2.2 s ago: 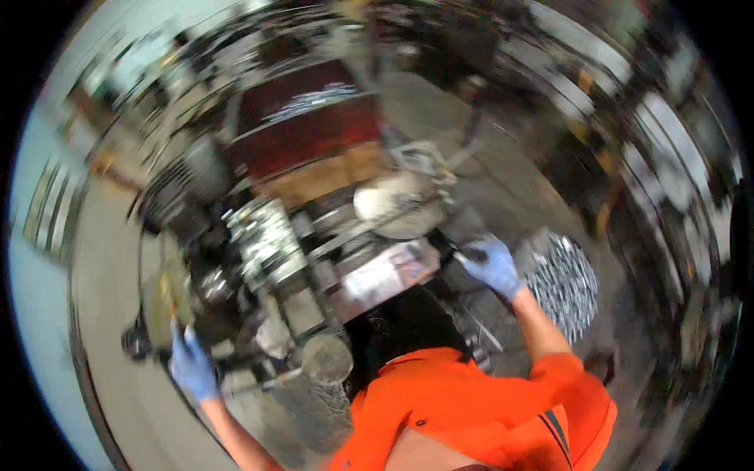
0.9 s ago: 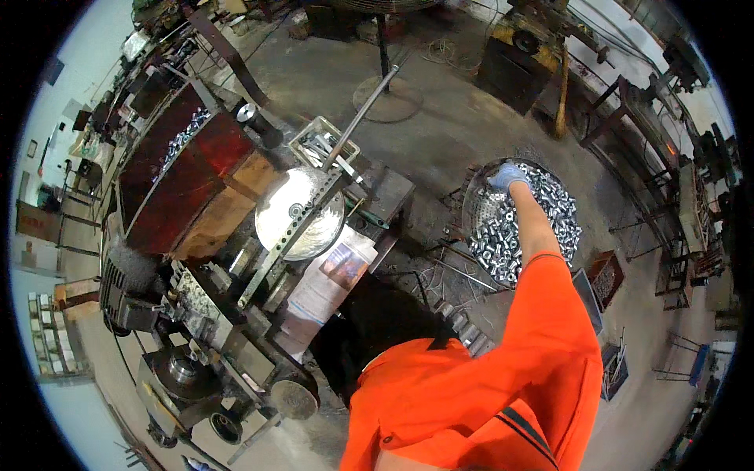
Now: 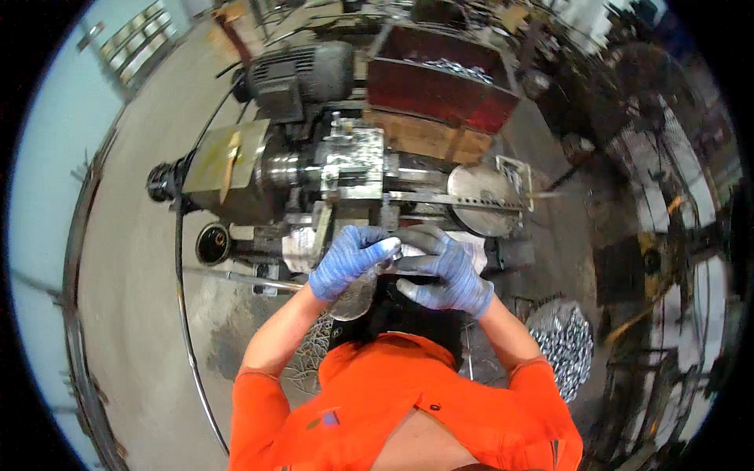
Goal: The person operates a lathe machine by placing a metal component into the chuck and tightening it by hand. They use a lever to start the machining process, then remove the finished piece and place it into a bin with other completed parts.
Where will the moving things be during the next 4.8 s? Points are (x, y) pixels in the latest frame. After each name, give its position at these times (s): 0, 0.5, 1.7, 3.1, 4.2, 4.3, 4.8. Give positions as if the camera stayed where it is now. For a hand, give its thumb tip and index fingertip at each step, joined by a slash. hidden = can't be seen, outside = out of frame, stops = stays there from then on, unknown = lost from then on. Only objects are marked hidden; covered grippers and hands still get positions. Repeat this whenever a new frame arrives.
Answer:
long curved metal lever: (181, 300) (181, 300) (182, 310) (160, 314) stops
steel lever with small disc hub: (259, 280) (259, 280) (259, 280) (259, 280) (242, 282) stops
steel lever with large disc hub: (560, 195) (560, 195) (560, 195) (560, 195) (557, 270) (554, 277) (552, 278)
small shiny metal component: (397, 251) (371, 229) (313, 171) (326, 168) hidden hidden hidden
left hand: (395, 243)/(395, 252) (353, 217)/(351, 228) (191, 316)/(186, 319) (267, 289)/(263, 288) (202, 262)/(208, 265) stops
right hand: (402, 284)/(399, 268) (349, 270)/(345, 243) (304, 194)/(319, 182) (479, 178)/(487, 174) (583, 315)/(591, 316) (579, 329)/(586, 330) (573, 332)/(583, 332)

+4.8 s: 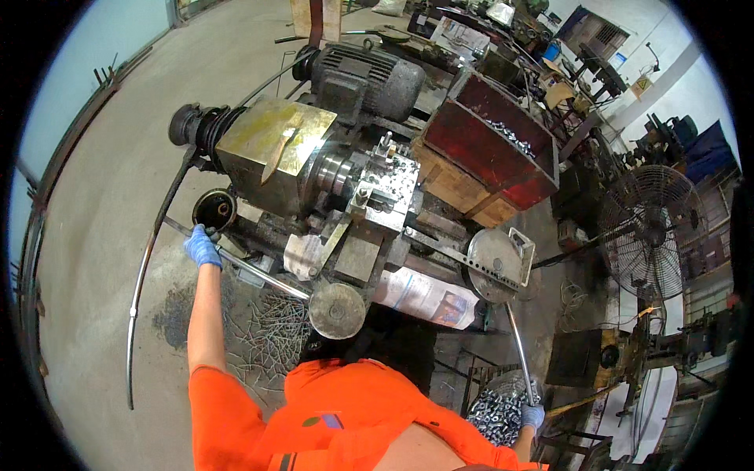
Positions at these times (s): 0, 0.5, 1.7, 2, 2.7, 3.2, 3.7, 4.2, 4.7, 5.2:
shiny lathe tool carriage: (385, 190) (387, 190) (385, 190) (386, 190) (391, 189) (391, 190) (391, 189) (391, 189) (393, 191) (405, 190)
right hand: (524, 403)/(533, 405) (524, 404)/(531, 409) (522, 407)/(528, 412) (521, 406)/(526, 413) (517, 412)/(525, 416) (515, 412)/(524, 417) (513, 413)/(522, 417) (511, 413)/(520, 418) (514, 412)/(520, 421) (509, 377)/(526, 375)

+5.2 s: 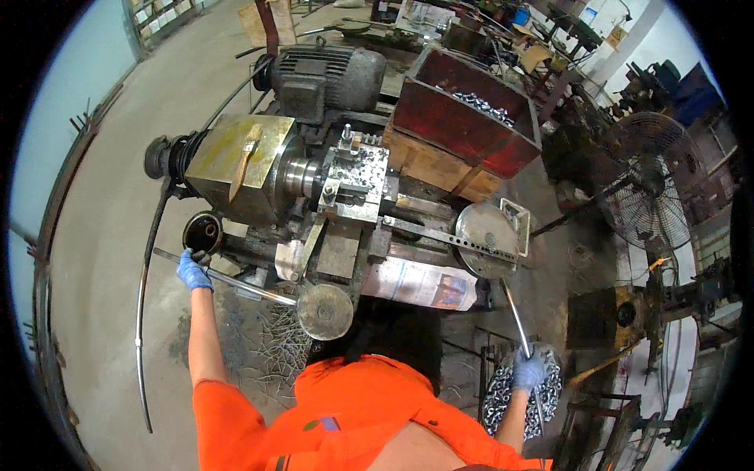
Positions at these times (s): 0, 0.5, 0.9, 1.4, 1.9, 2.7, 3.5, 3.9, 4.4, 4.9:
wooden-handled brush: (245, 161) (245, 161) (245, 161) (245, 161) (245, 161) (245, 161) (242, 175) (305, 202) (233, 162) (223, 165)
long curved metal lever: (141, 292) (141, 292) (141, 292) (141, 292) (141, 292) (164, 294) (154, 305) (154, 305) (154, 305) (156, 276)
steel lever with large disc hub: (520, 330) (545, 255) (555, 243) stops
left hand: (187, 249)/(191, 250) (192, 251)/(198, 252) (200, 270)/(206, 273) (256, 284)/(250, 286) (211, 284)/(204, 280) (174, 307)/(161, 306) (245, 194)/(238, 175) (303, 220)/(299, 206) (229, 186)/(225, 170) (184, 203)/(177, 188)
right hand: (521, 354)/(538, 349) (552, 260)/(566, 253) (525, 283)/(541, 276) (505, 306)/(512, 306) (407, 207)/(415, 198) (291, 196)/(315, 186) (471, 262)/(479, 250) (482, 281)/(486, 270) (504, 308)/(513, 305) (521, 367)/(525, 373)

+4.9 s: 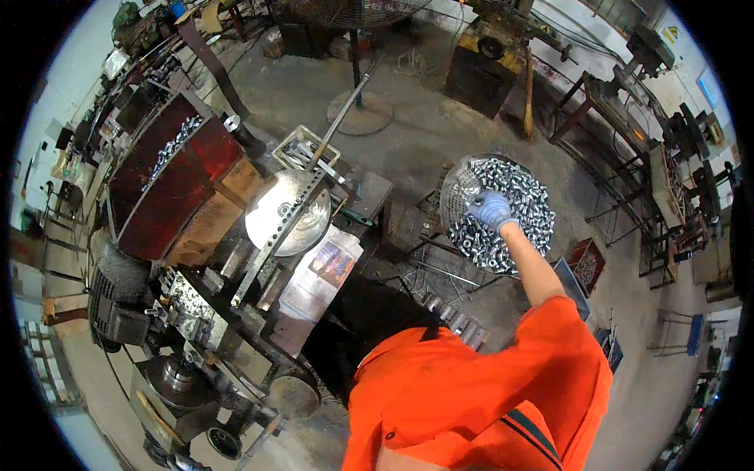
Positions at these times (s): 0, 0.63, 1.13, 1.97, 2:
small shiny metal component: hidden (464, 164) (313, 296) (242, 389) (242, 388)
left hand: (178, 461)/(169, 458) outside (239, 375)/(254, 361) (235, 389)/(242, 376) (237, 388)/(245, 378)
right hand: (465, 204)/(476, 199) (457, 170)/(465, 162) (335, 308)/(315, 302) (272, 405)/(252, 401) (273, 407)/(253, 402)

